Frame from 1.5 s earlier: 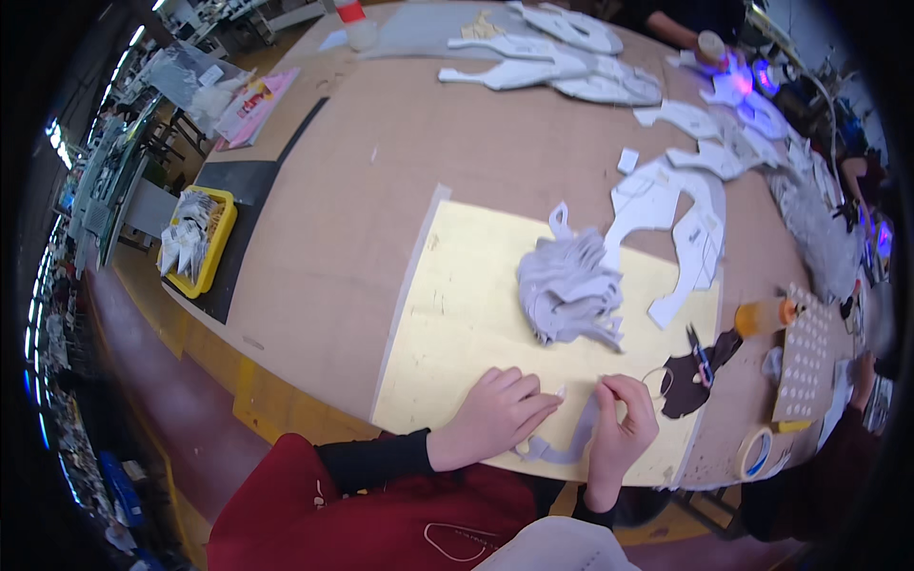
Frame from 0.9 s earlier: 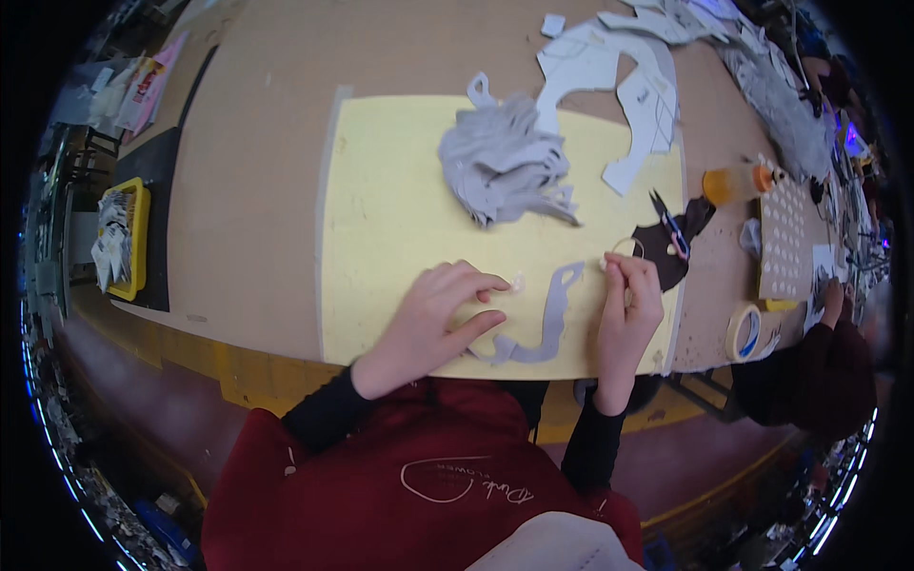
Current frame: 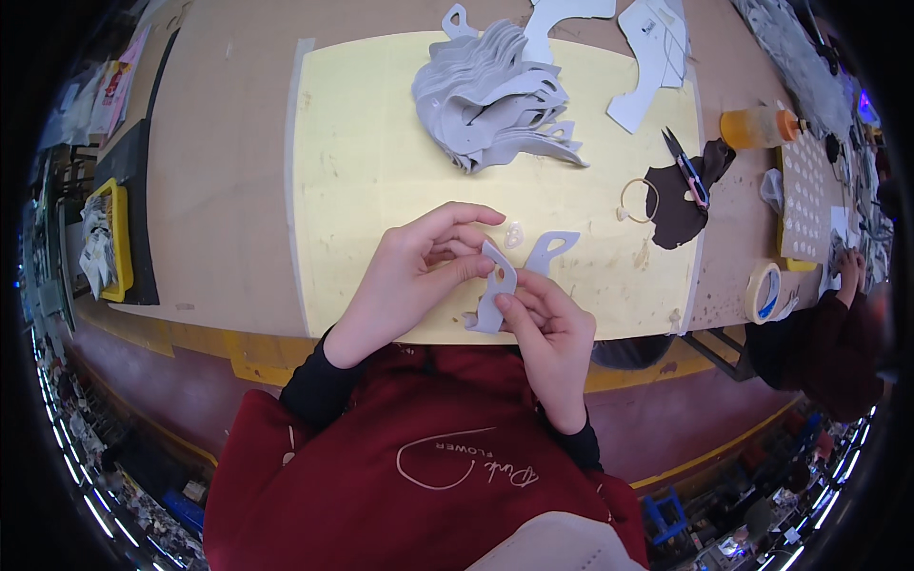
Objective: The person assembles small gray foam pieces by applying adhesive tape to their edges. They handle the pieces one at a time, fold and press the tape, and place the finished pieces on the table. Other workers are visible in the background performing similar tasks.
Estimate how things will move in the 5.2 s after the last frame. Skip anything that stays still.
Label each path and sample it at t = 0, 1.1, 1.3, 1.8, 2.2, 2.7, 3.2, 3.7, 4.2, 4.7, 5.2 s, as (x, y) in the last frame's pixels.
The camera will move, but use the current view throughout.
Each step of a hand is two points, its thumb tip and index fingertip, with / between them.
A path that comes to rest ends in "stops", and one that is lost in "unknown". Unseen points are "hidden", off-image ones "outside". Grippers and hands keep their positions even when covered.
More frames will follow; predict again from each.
gray curved foam strip: (493, 314) (509, 331) stops
left hand: (486, 266)/(493, 224) (501, 276)/(494, 260) (497, 259)/(490, 248) (495, 257)/(489, 246) (495, 255)/(488, 227) (497, 251)/(488, 222) (496, 250)/(489, 221) (502, 249)/(495, 223) (504, 251)/(500, 217) (506, 252)/(502, 219) (510, 249)/(508, 214)
right hand: (498, 302)/(503, 269) (532, 250)/(535, 246) (532, 242)/(537, 238) (529, 240)/(538, 240) (528, 239)/(538, 239) (527, 238)/(538, 239) (529, 238)/(536, 238) (529, 250)/(541, 248) (531, 252)/(543, 251) (530, 252)/(544, 251) (536, 248)/(545, 247)

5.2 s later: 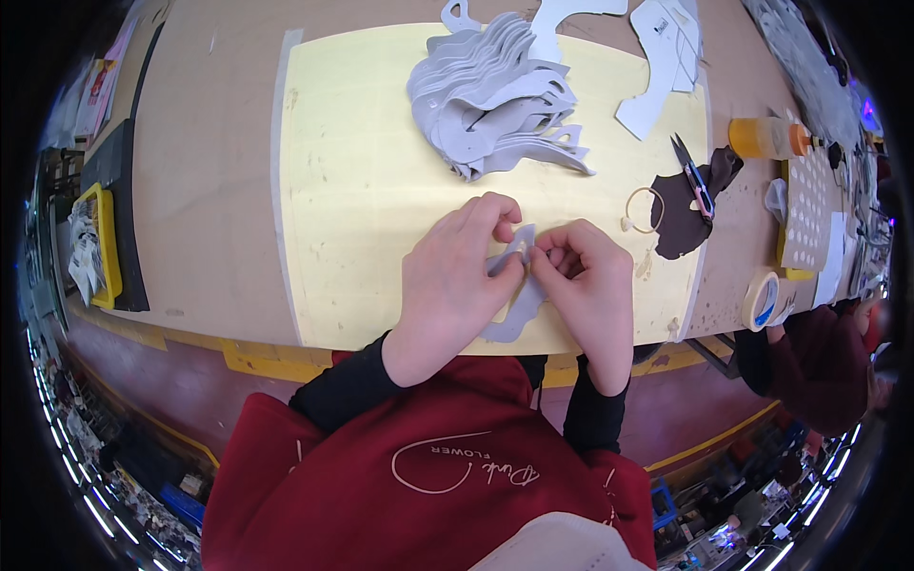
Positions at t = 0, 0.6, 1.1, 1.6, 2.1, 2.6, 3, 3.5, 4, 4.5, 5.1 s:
left hand: (509, 257)/(508, 221) (511, 255)/(507, 218) (500, 245)/(505, 231) (502, 243)/(503, 231) (505, 244)/(502, 231) (506, 244)/(505, 229) (505, 242)/(504, 227) (504, 247)/(503, 228) (502, 246)/(501, 232) (500, 248)/(503, 239) (499, 251)/(508, 226)
right hand: (536, 255)/(545, 255) (535, 251)/(542, 250) (533, 252)/(540, 251) (530, 252)/(539, 250) (532, 246)/(537, 242) (533, 243)/(537, 243) (535, 248)/(537, 245) (534, 248)/(540, 250) (533, 250)/(539, 246) (532, 253)/(534, 242) (540, 251)/(550, 230)

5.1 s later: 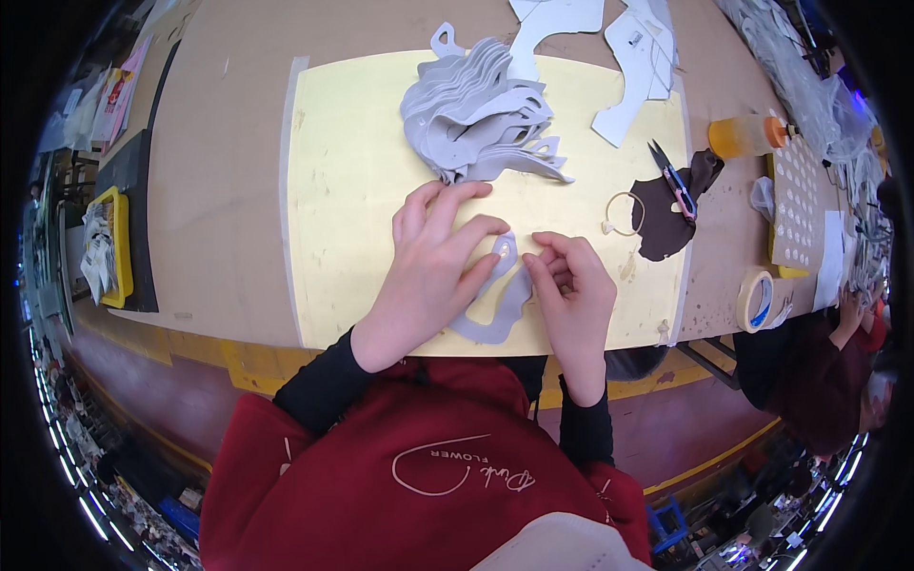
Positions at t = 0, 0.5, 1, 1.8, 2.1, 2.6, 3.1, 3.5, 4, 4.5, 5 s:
gray curved foam strip: (496, 333) (493, 329) (493, 329) (497, 329) (496, 329) (492, 328) (511, 321) (514, 321) (507, 326) (526, 301) (521, 301)
small white adhesive patch: (504, 251) (526, 288) (522, 284) (514, 306) (509, 308) (509, 294) (516, 305) (517, 310) (507, 324) (540, 276) (537, 275)
left hand: (488, 257)/(495, 234) (507, 291)/(515, 276) (509, 289)/(516, 277) (502, 304)/(489, 309) (498, 303)/(487, 305) (498, 281)/(489, 292) (497, 300)/(494, 304) (486, 308)/(482, 308) (493, 331)/(484, 324) (512, 278)/(513, 275) (516, 280)/(512, 279)
right hand: (527, 258)/(535, 237) (523, 291)/(529, 286) (525, 291)/(532, 298) (514, 314)/(526, 318) (515, 302)/(517, 310) (514, 301)/(514, 305) (528, 311)/(535, 309) (516, 318)/(523, 308) (508, 332)/(519, 324) (537, 284)/(539, 283) (534, 290)/(532, 289)

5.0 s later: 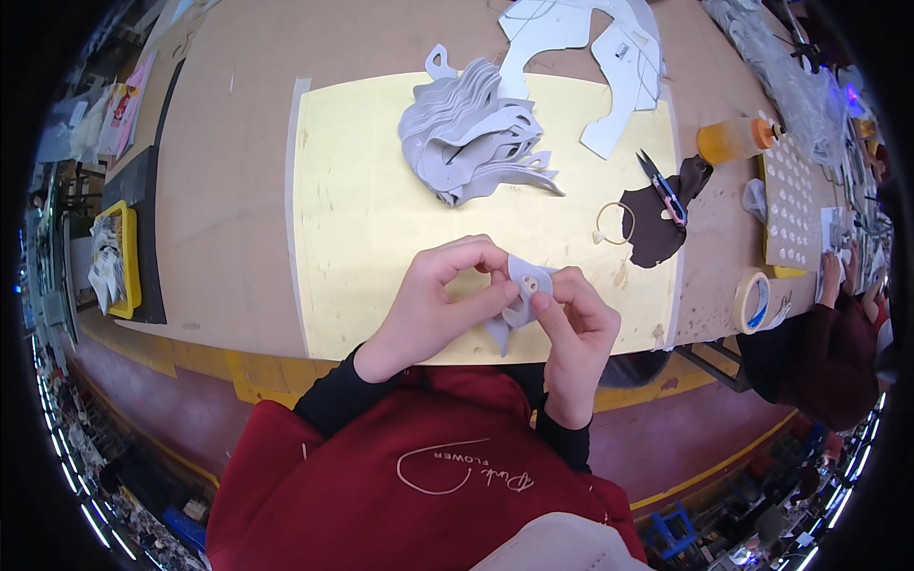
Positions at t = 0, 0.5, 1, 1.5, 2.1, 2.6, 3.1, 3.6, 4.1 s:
gray curved foam strip: (516, 310) (502, 326) (498, 329) (500, 327) (496, 332) (496, 331) (502, 318) (513, 302) (513, 308)
left hand: (510, 290)/(506, 289) (509, 297)/(507, 290) (505, 298)/(501, 291) (511, 291)/(513, 285) (504, 299)/(506, 292) (507, 299)/(508, 292) (503, 298)/(495, 294) (506, 304)/(494, 299) (502, 303)/(486, 301)

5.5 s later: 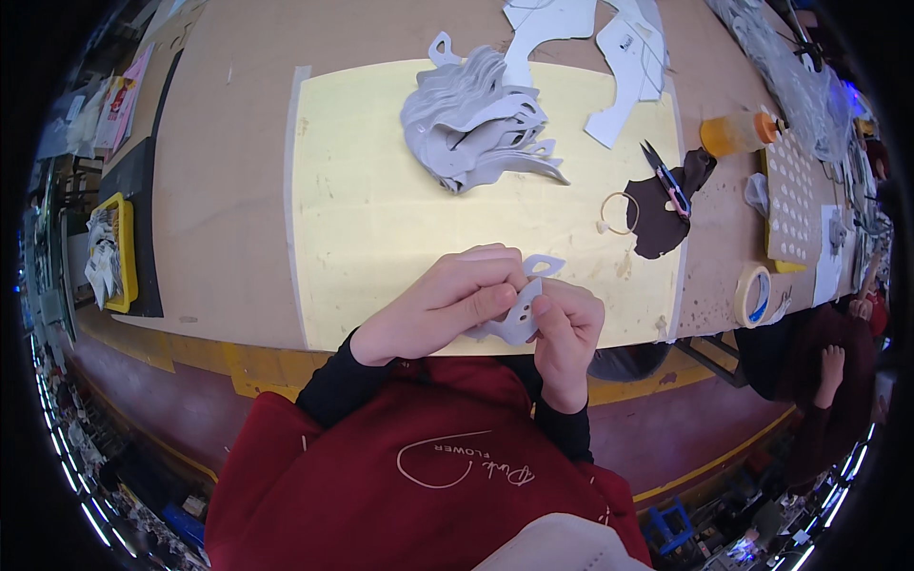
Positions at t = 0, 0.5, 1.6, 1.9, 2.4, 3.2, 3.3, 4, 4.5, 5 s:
gray curved foam strip: (516, 323) (510, 306) (449, 302) (334, 220) stops
small white adhesive patch: (524, 311) (521, 284) (292, 201) (254, 188) (261, 196) stops
brown backing sheet of white patches: (788, 197) (788, 197) (788, 197) (788, 197) (788, 197) (788, 197) (788, 197) (795, 191) (804, 197) (807, 195)
left hand: (526, 307)/(500, 308) (510, 291)/(495, 291) (363, 223)/(368, 225) (238, 190)/(243, 192) (213, 205)/(209, 190) (211, 218)/(208, 200) (210, 218)/(208, 200) (213, 213)/(212, 194) (202, 201)/(204, 182) (206, 197)/(209, 179)
right hand: (534, 301)/(517, 319) (519, 276)/(529, 300) (542, 277)/(542, 260) (737, 251)/(736, 246) (769, 217)/(777, 216) (778, 231)/(790, 216) (779, 231)/(791, 215) (768, 224)/(775, 227) (756, 223)/(770, 232) (766, 228)/(781, 228)

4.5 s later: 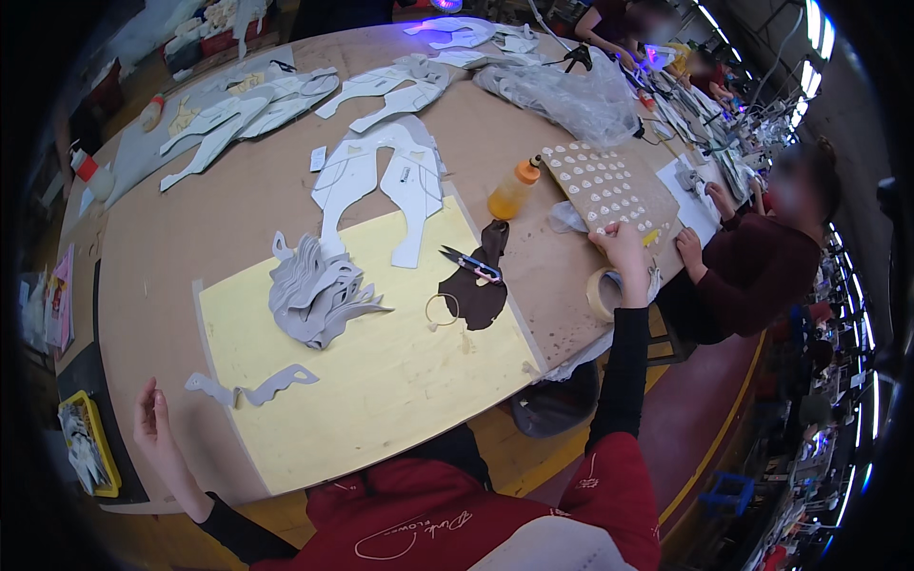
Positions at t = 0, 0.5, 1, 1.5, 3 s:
small white adhesive patch: hidden (610, 225) (624, 233) (653, 234) (378, 385)
left hand: (155, 395)/(152, 381) (158, 391)/(156, 377) (170, 394)/(167, 380) (204, 398)/(199, 380) (373, 391)/(353, 361)
right hand: (589, 237)/(609, 234) (596, 234)/(608, 226) (615, 232)/(618, 228) (644, 236)/(653, 232) (403, 407)/(403, 388)

